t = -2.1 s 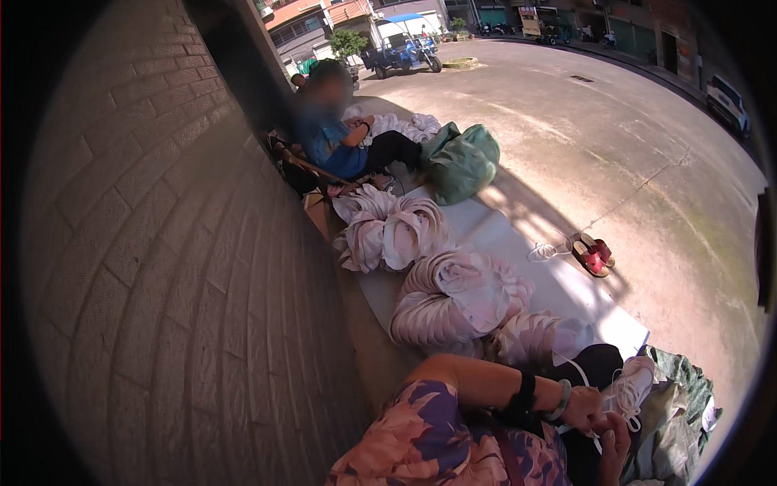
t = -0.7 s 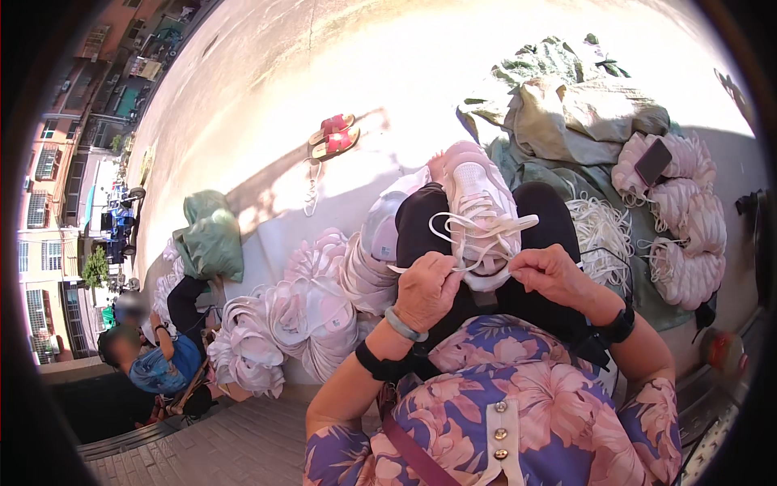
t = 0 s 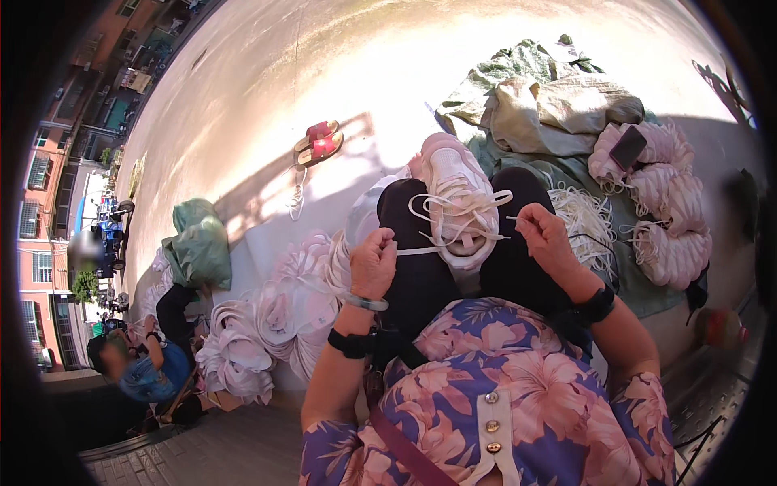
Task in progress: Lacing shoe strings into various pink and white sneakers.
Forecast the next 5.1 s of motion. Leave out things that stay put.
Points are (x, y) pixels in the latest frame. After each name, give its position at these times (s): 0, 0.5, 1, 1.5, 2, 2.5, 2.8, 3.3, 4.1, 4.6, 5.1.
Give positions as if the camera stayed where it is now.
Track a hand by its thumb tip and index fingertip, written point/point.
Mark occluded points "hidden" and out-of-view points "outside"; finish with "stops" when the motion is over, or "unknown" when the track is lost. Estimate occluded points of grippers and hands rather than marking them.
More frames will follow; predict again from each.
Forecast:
stack of laced pink and white sneaker uppers: (459, 200) (463, 198) (465, 203) (461, 207) (446, 196) (442, 193) (442, 190) (442, 184) (437, 148) (434, 156) (438, 160)
pink and white sneaker upper: hidden (371, 223) (379, 217) (334, 238) (348, 315) (340, 239) (351, 227) (369, 220) (440, 194) (438, 203) (446, 199)
left hand: (393, 244)/(392, 237) (351, 265)/(349, 261) (362, 231)/(354, 233) (309, 260)/(307, 269) (309, 354)/(298, 346) (324, 271)/(320, 276) (335, 264)/(323, 247) (361, 273)/(351, 256) (476, 239)/(458, 214) (380, 258)/(385, 246) (349, 260)/(348, 265)
right hand: (519, 223)/(523, 224) (507, 230)/(513, 230) (503, 251)/(513, 216) (491, 239)/(499, 206) (496, 234)/(498, 225) (483, 204)/(488, 200) (471, 186)/(478, 182) (468, 175)/(476, 176) (463, 201)/(477, 176) (459, 206)/(470, 179) (458, 213)/(477, 179)

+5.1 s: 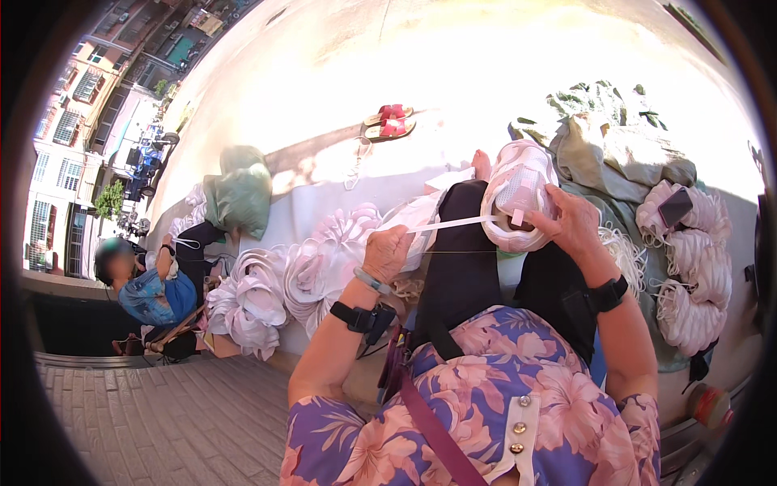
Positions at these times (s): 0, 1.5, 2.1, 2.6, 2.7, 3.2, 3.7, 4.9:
pink and white sneaker upper: (520, 202) (524, 192) (528, 190) (533, 190) (532, 188) (521, 190) (519, 212) (522, 212)
left hand: (412, 235)/(408, 239) (523, 188)/(507, 181) (521, 176)/(513, 171) (517, 176)/(508, 174) (516, 165)/(506, 171) (513, 182)/(500, 172) (514, 233)/(496, 199) (509, 218)/(492, 201)
right hand: (530, 216)/(550, 191) (549, 189)/(557, 196) (548, 181)/(557, 187) (553, 180)/(562, 191) (551, 170)/(561, 180) (542, 182)/(550, 191) (536, 231)/(546, 219) (548, 211)/(542, 211)

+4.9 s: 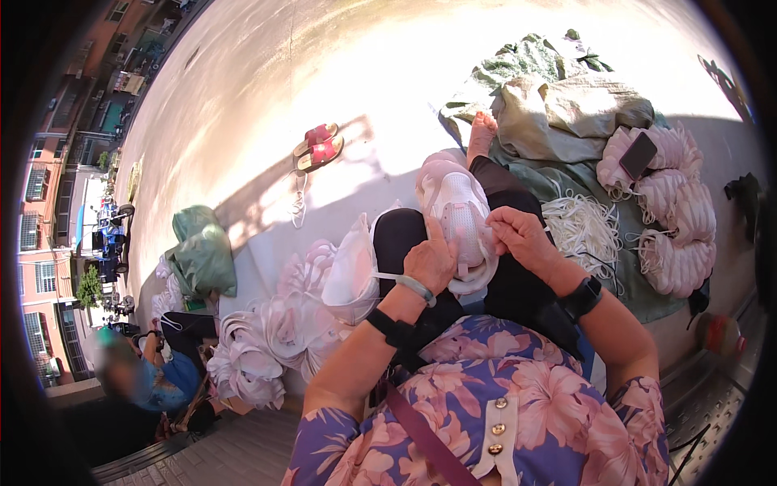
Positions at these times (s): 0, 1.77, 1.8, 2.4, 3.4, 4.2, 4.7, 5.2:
white shoelace: hidden hidden hidden hidden hidden (494, 209) (482, 210) (471, 211)
left hand: (452, 240)/(431, 224) (465, 192)/(459, 195) (465, 192)/(459, 195) (465, 238)/(443, 209) (468, 232)/(436, 206) (452, 232)/(426, 199) (460, 217)/(442, 193) (460, 219)/(446, 197)
right hand: (492, 226)/(485, 226) (520, 195)/(517, 189) (520, 195)/(516, 189) (526, 195)/(521, 187) (521, 195)/(518, 187) (502, 209)/(499, 204) (491, 212)/(488, 208) (482, 213)/(482, 211)

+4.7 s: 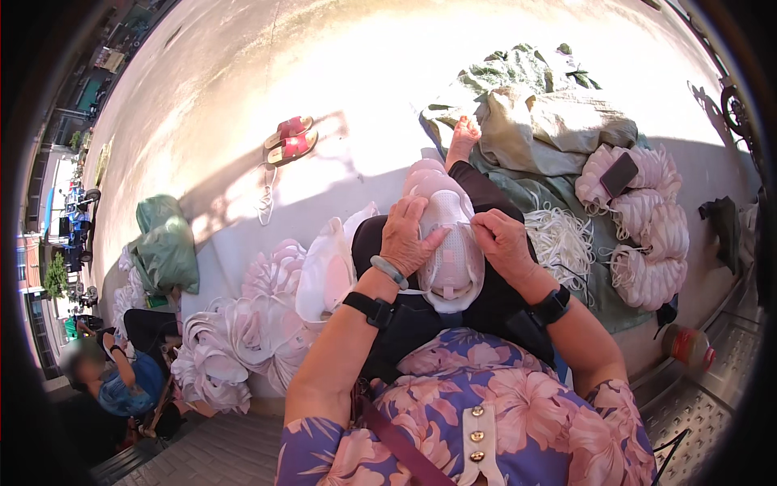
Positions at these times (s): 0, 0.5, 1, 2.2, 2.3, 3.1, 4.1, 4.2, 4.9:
white shoelace: (467, 225) (456, 225) (454, 225) (455, 234) (454, 230) (451, 227) stops
left hand: (443, 231)/(426, 204) (443, 231)/(430, 208) (444, 231)/(429, 205) (440, 244)/(435, 235) (440, 242)/(434, 233) (442, 237)/(434, 229) stops
right hand: (477, 227)/(474, 223) (467, 228)/(467, 225) (466, 229)/(467, 228) (468, 228)/(471, 222) (468, 227)/(471, 222) (466, 225)/(467, 223) (459, 225)/(458, 225) stops

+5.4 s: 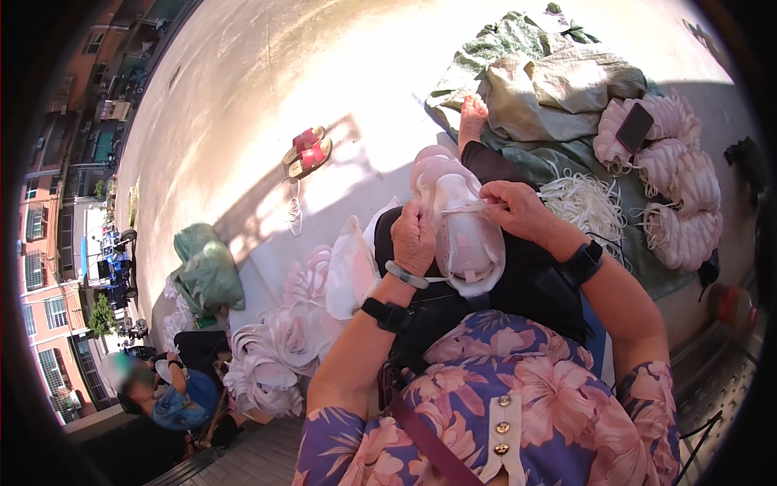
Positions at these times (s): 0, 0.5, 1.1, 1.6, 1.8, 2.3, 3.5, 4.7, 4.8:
white shoelace: (459, 209) (438, 214) (461, 210) (446, 216) (443, 222) (415, 247) (404, 260) (456, 205) (460, 202)
left hand: (424, 208)/(421, 212) (336, 245)/(327, 235) (411, 222)/(411, 221) (241, 256)/(240, 252) (191, 264)/(187, 254) (190, 301)/(187, 292) (270, 383)/(270, 390) (431, 253)/(417, 269) (442, 243)/(428, 259)
right hand: (491, 208)/(487, 199) (497, 214)/(491, 203) (522, 209)/(522, 202) (662, 201)/(658, 193) (716, 190)/(714, 178) (748, 163)/(746, 150) (657, 139)/(653, 134) (564, 251)/(563, 261) (546, 241)/(545, 251)

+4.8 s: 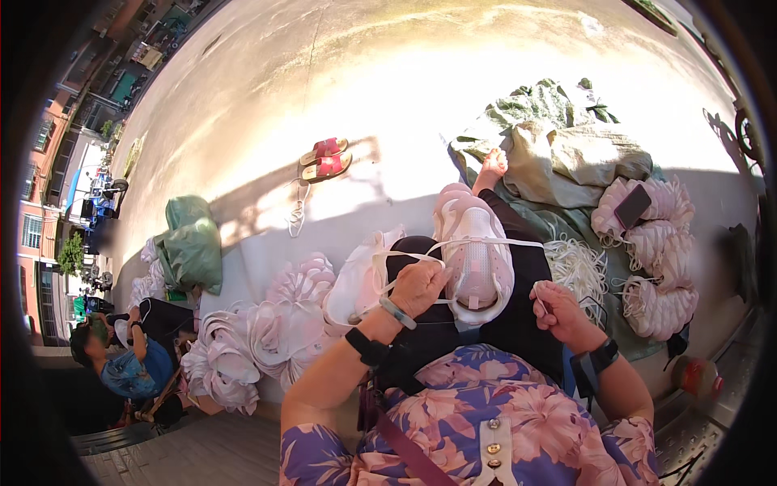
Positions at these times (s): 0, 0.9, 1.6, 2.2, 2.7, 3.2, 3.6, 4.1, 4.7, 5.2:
white shoelace: (474, 241) (474, 245) (470, 246) (468, 245) (462, 246) (460, 246) (467, 245) (468, 245) (470, 249) (453, 242)
left hand: (451, 273)/(434, 285) (458, 255)/(448, 259) (445, 242)/(446, 252) (447, 249)/(445, 257) (442, 246)/(436, 255) (445, 241)/(437, 249) (455, 240)/(445, 245) (466, 273)/(453, 241) (454, 264)/(447, 249) (451, 266)/(445, 254)
right hand: (540, 288)/(538, 297) (512, 239)/(512, 244) (499, 236)/(504, 243) (492, 237)/(495, 238) (483, 245)/(486, 238) (478, 243)/(488, 235) (484, 242)/(495, 237) (481, 263)/(491, 243) (488, 256)/(492, 250) (465, 259)/(471, 254)

